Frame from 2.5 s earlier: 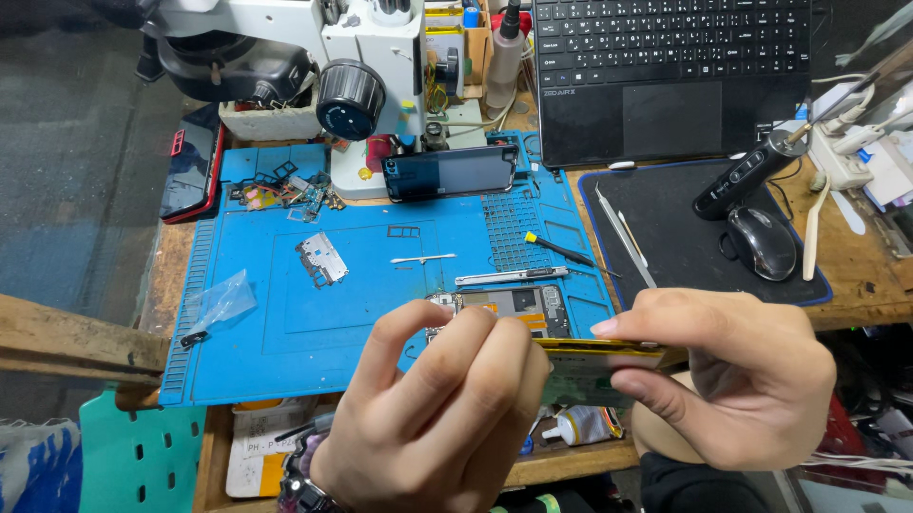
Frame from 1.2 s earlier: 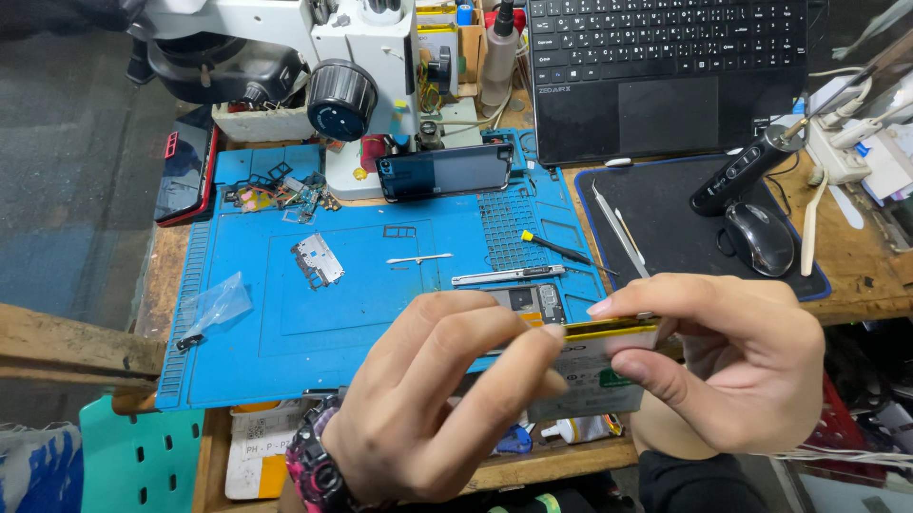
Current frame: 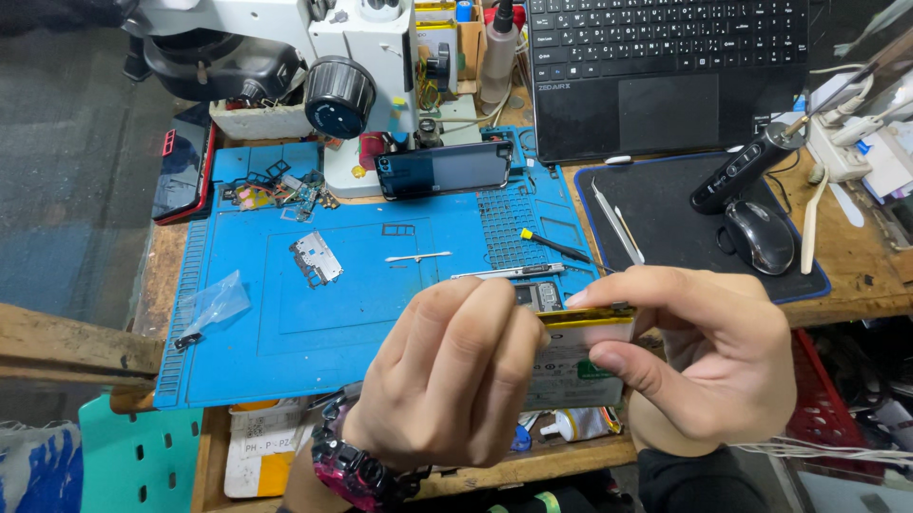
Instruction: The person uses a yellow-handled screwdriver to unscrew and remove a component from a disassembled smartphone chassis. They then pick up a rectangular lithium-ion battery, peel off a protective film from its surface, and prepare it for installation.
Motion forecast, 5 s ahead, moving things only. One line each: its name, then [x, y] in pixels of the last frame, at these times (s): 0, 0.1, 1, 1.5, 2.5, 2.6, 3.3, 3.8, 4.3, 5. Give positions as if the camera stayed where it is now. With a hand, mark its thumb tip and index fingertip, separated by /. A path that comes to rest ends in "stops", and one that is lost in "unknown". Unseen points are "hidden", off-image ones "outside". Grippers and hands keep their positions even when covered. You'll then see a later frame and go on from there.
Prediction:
lithium-ion phone battery with yellow tape: [573, 356] [571, 353] [568, 354] [566, 353] [564, 358] [559, 354] [550, 347] [543, 349] [563, 344] [556, 342]
left hand: [534, 311]/[521, 292] [528, 308]/[514, 293] [534, 346]/[536, 317] [517, 324]/[523, 300] [538, 348]/[553, 313] [529, 337]/[546, 300] [528, 297]/[519, 290] [535, 320]/[525, 291] [515, 323]/[549, 297] [522, 307]/[529, 281]
right hand: [594, 346]/[591, 295] [597, 344]/[591, 294] [588, 345]/[581, 296] [580, 348]/[577, 300] [572, 340]/[567, 298] [567, 338]/[563, 292] [551, 339]/[542, 291] [557, 341]/[555, 288] [552, 327]/[541, 280] [549, 338]/[544, 282]

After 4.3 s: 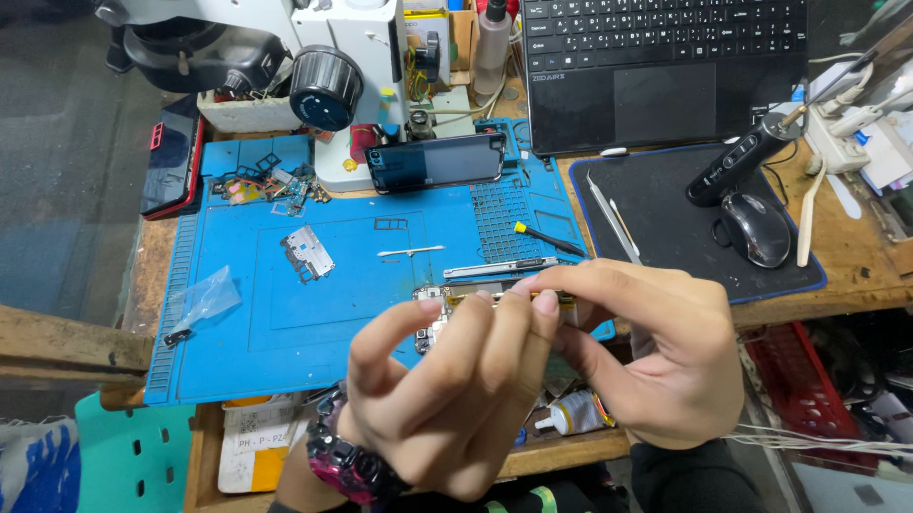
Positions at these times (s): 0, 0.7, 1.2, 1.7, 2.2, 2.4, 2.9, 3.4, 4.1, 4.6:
lithium-ion phone battery with yellow tape: [558, 342] [551, 340] [531, 340] [542, 332] [547, 333] [539, 326] [543, 321] [539, 322] [554, 336] [557, 340]
left hand: [508, 321]/[543, 295] [516, 305]/[523, 277] [528, 313]/[519, 287] [477, 353]/[485, 294] [483, 325]/[476, 314] [490, 314]/[472, 303] [486, 307]/[474, 302] [481, 296]/[467, 299] [462, 306]/[463, 310] [492, 342]/[493, 292]
right hand: [547, 324]/[536, 276] [544, 335]/[539, 279] [540, 327]/[534, 273] [577, 329]/[580, 269] [563, 329]/[578, 276] [554, 323]/[568, 276] [567, 314]/[571, 263] [567, 316]/[565, 267] [591, 315]/[587, 269] [598, 318]/[597, 265]

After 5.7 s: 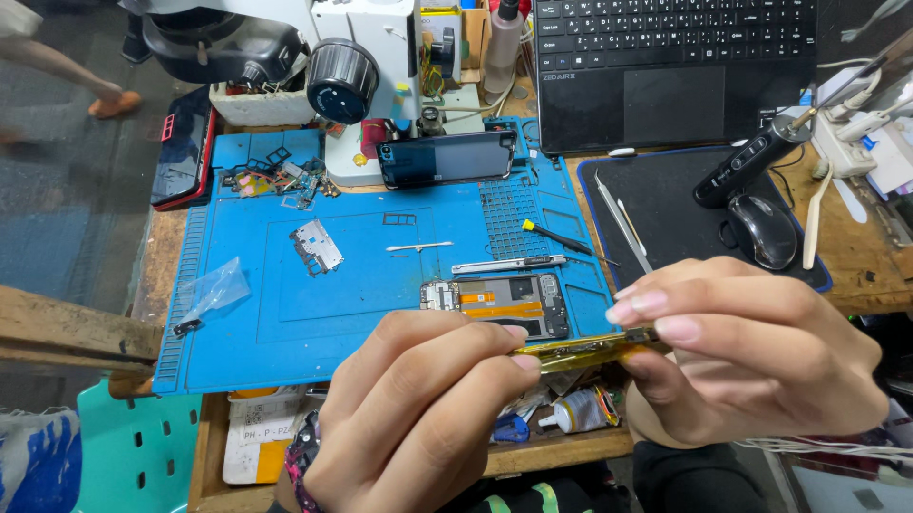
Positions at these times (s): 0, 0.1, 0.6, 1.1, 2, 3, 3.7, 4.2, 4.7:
lithium-ion phone battery with yellow tape: [582, 356] [577, 357] [552, 334] [524, 324] [514, 313] [510, 319] [506, 316] [512, 322] [535, 319]
left hand: [516, 366]/[516, 347] [512, 368]/[517, 346] [504, 335]/[497, 320] [486, 296]/[474, 268] [471, 281]/[461, 269] [470, 283]/[453, 280] [469, 277]/[453, 279] [466, 287]/[453, 300] [464, 306]/[460, 288]
right hand: [633, 349]/[680, 313] [628, 344]/[668, 310] [595, 286]/[630, 266] [579, 260]/[609, 247] [554, 236]/[587, 239] [553, 240]/[582, 244] [535, 266]/[564, 243] [572, 270]/[577, 244] [571, 320]/[595, 286]

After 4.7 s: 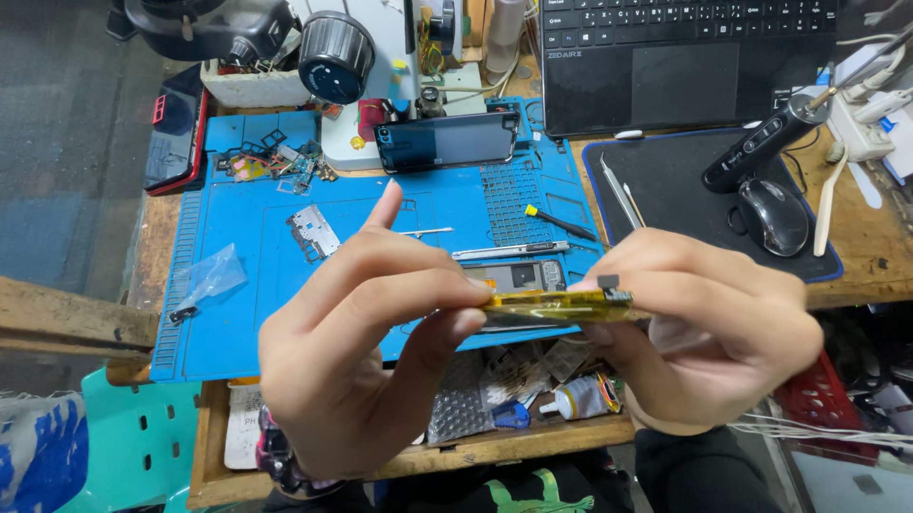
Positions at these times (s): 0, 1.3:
lithium-ion phone battery with yellow tape: [542, 313] [612, 295]
left hand: [466, 300]/[462, 281] [559, 404]/[537, 411]
right hand: [580, 313]/[606, 278] [614, 335]/[595, 351]

